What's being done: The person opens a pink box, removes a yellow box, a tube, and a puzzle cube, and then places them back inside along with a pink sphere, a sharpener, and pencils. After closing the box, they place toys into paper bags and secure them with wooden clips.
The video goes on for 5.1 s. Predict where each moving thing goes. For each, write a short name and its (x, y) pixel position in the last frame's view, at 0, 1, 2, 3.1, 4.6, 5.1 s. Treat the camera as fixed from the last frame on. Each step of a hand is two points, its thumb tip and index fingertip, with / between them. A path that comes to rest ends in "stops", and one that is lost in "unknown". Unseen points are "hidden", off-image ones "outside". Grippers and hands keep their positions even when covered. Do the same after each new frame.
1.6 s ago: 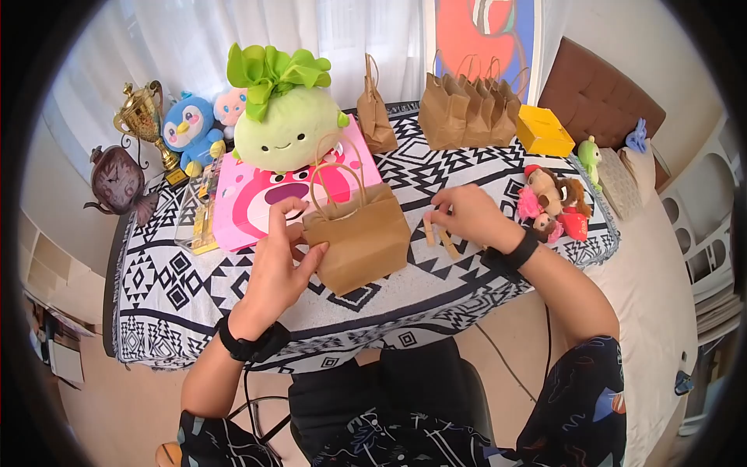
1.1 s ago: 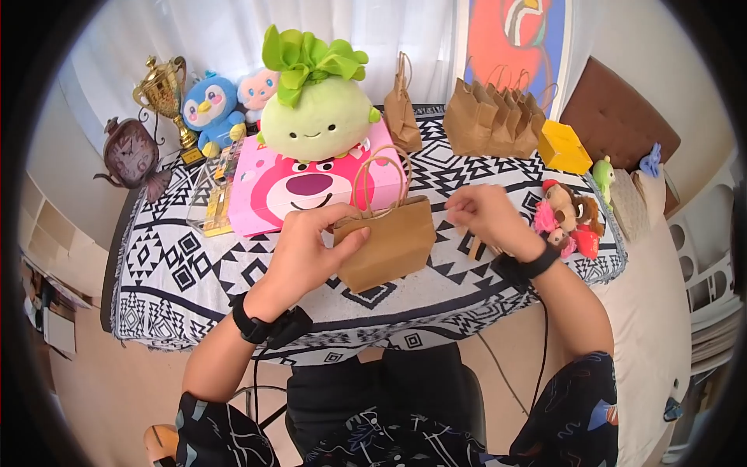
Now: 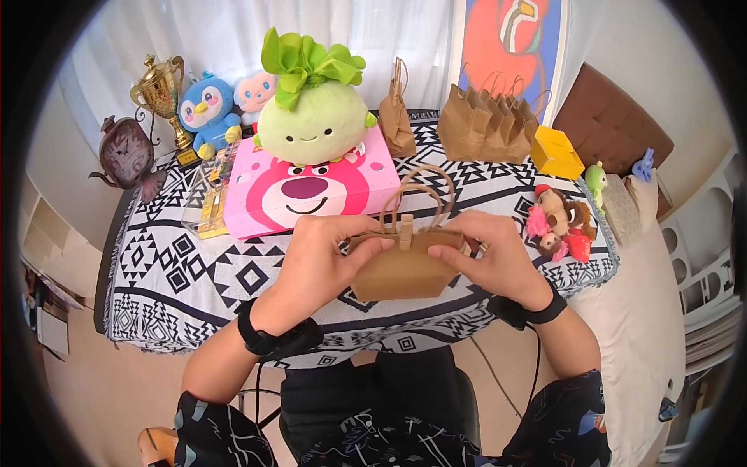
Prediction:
brown paper bag: (403, 265) (431, 129) stops
brown paper bag: (462, 125) (462, 125) (435, 226) (406, 256) (373, 253) (386, 258)
left hand: (382, 245)/(380, 232) (353, 310)/(366, 272) (362, 195)/(376, 181) (394, 270)/(383, 253) (353, 271)/(341, 232) (350, 262)/(342, 246)
right hand: (436, 253)/(444, 238) (437, 102)/(447, 102) (472, 255)/(471, 245) (544, 246)/(560, 233) (441, 210)/(445, 191) (416, 263)/(422, 249)

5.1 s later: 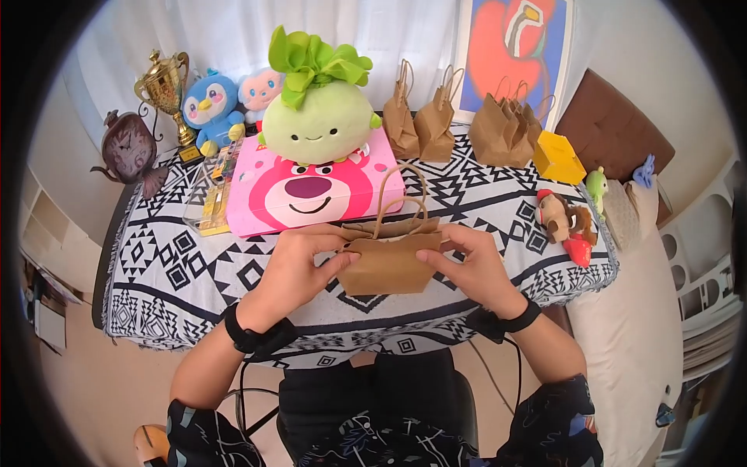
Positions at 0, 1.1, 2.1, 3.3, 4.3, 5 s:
brown paper bag: (389, 259) (393, 260) (404, 268) (475, 128) (467, 133) (467, 133)
brown paper bag: (491, 133) (491, 133) (491, 133) hidden (528, 127) (418, 251)
wooden clip: hidden (460, 253) (404, 249) (478, 92) hidden hidden
left hand: (353, 262)/(345, 246) (371, 247)/(365, 234) (387, 260)/(384, 251) (353, 319)/(369, 274) (352, 315)/(370, 271) (415, 283)/(412, 253)
right hand: (418, 264)/(425, 250) (454, 263)/(457, 251) (428, 250)/(437, 231) (485, 109)/(490, 114) (549, 136)/(552, 137) (469, 291)/(489, 275)

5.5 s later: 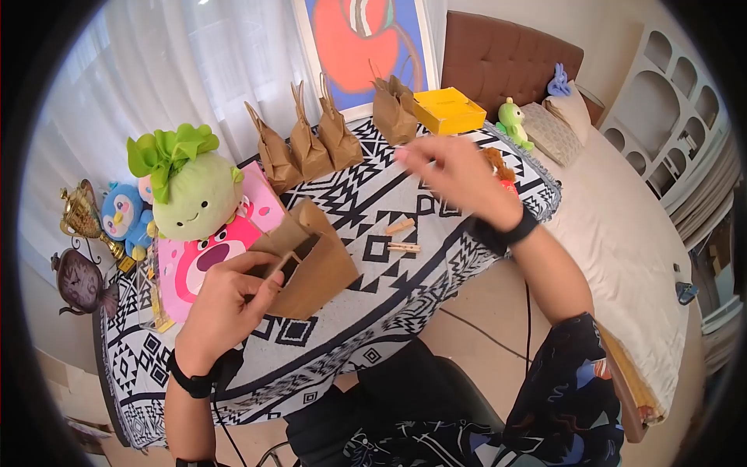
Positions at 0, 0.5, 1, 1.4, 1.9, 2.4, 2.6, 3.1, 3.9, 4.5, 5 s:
brown paper bag: (306, 264) (294, 266) (293, 267) (301, 291) (296, 275) (289, 272) (305, 271) (312, 271) (312, 276) (309, 285) (316, 284)
tan horse plush with red hat: (451, 167) (446, 167) (286, 183) (270, 258) (288, 280) (273, 280) hidden hidden hidden hidden hidden
wooden clip: (399, 226) (399, 226) (399, 226) (399, 226) (399, 226) (399, 226) (399, 226) (399, 226) (387, 213) (310, 259) (318, 261)
left hand: (279, 279)/(269, 296) (291, 305)/(266, 308) (293, 303)/(270, 306) (291, 306)/(272, 300) (295, 303)/(268, 294) (280, 309)/(259, 284) (283, 287)/(266, 285) (279, 271)/(274, 261) (292, 271)/(288, 259) (302, 279)/(299, 271) (299, 279)/(298, 268)
right hand: (400, 165)/(408, 164) (444, 171)/(447, 160) (323, 200)/(345, 139) (312, 268)/(294, 228) (308, 285)/(298, 268) (347, 230)/(352, 219) (342, 259)/(338, 240) (372, 202)/(372, 200) (386, 221)/(380, 211) (323, 257)/(320, 243) (347, 260)/(341, 233)

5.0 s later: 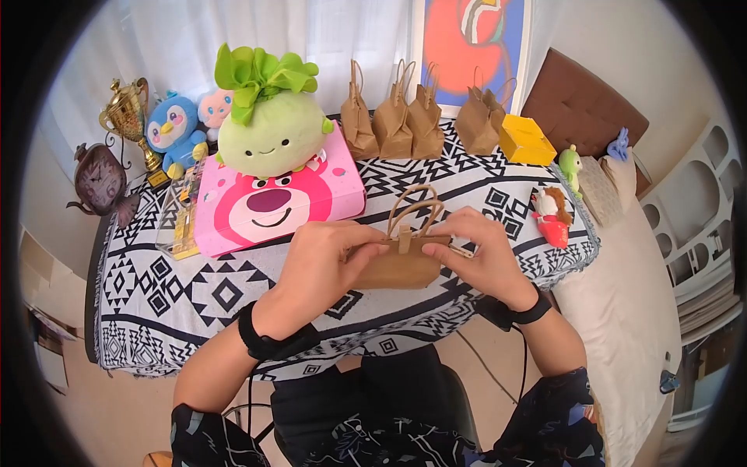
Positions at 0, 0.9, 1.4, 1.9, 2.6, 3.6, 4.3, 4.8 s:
brown paper bag: (399, 262) (451, 130) (458, 128) stops
brown paper bag: (480, 123) (480, 123) (490, 121) (511, 118) (426, 278) (413, 256) (388, 257) (374, 275)
brown and white plush in red shirt: (552, 216) (552, 216) (552, 216) (552, 216) (552, 216) (552, 215) (446, 216) (385, 251)
wooden clip: (404, 239) (457, 95) hidden hidden hidden hidden hidden hidden
left hand: (380, 251)/(380, 241) (336, 327)/(356, 270) (333, 325)/(356, 269) (333, 323)/(357, 268) (393, 309)/(423, 259) (364, 304)/(347, 288) (353, 290)/(347, 280) (344, 281)/(340, 272)
right hand: (432, 248)/(437, 221) (460, 111)/(462, 115) (492, 106)/(506, 93) (525, 108)/(530, 108) (437, 288)/(444, 282) (541, 203)/(556, 187) (447, 248)/(480, 145) (409, 265)/(371, 232)

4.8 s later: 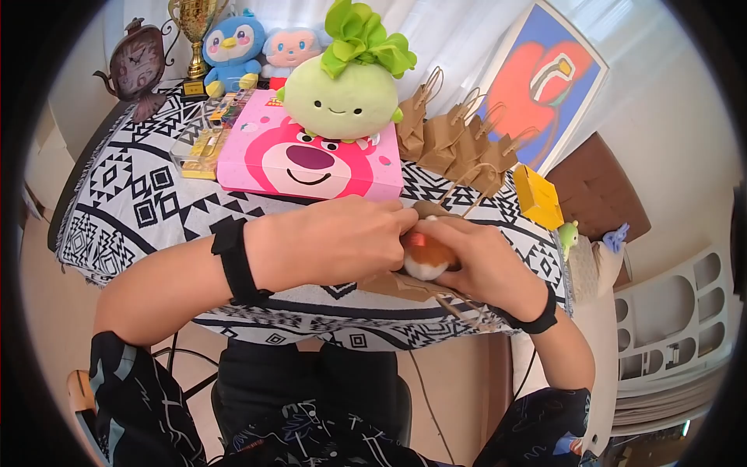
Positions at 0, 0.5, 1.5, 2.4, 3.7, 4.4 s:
brown paper bag: (414, 269) (418, 257) (419, 271) (428, 282) (420, 283) (526, 184)
wooden clip: hidden hidden hidden (478, 273) (436, 259) (549, 164)
left hand: (377, 265)/(375, 255) (371, 267)/(382, 260) (401, 255)/(401, 239) (424, 264)/(426, 252) (417, 265)/(423, 250) (361, 283)/(373, 257)
right hand: (436, 272)/(420, 229) (421, 274)/(428, 272) (467, 269)/(479, 264) (490, 281)/(503, 272) (457, 287)/(468, 276) (540, 186)/(543, 194)

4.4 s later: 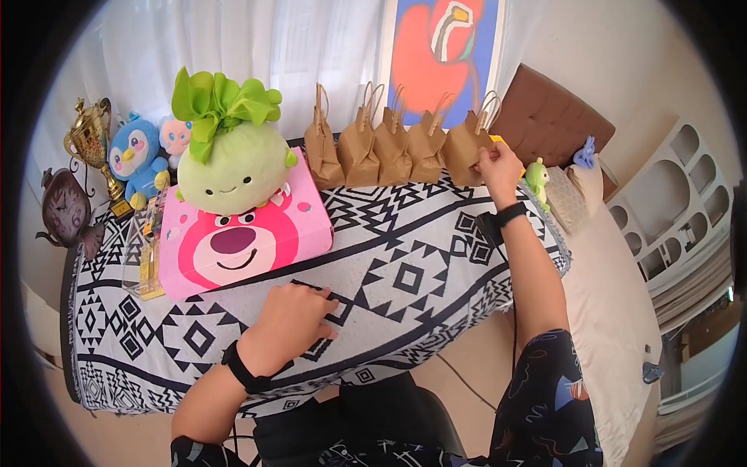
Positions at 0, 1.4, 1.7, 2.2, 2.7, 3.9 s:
green radish plush: (233, 167) (233, 167) (229, 163) (253, 129) (232, 117) (222, 91)
left hand: (330, 337)/(330, 308) (212, 157)/(183, 141) (192, 191)/(174, 135) (202, 133)/(210, 128) (190, 142)/(178, 107) (161, 112)/(169, 87)
right hand: (481, 149)/(487, 156) (260, 126)/(275, 111) (246, 178)/(258, 125) (269, 100)/(285, 90) (242, 129)/(273, 76) (223, 124)/(314, 27)

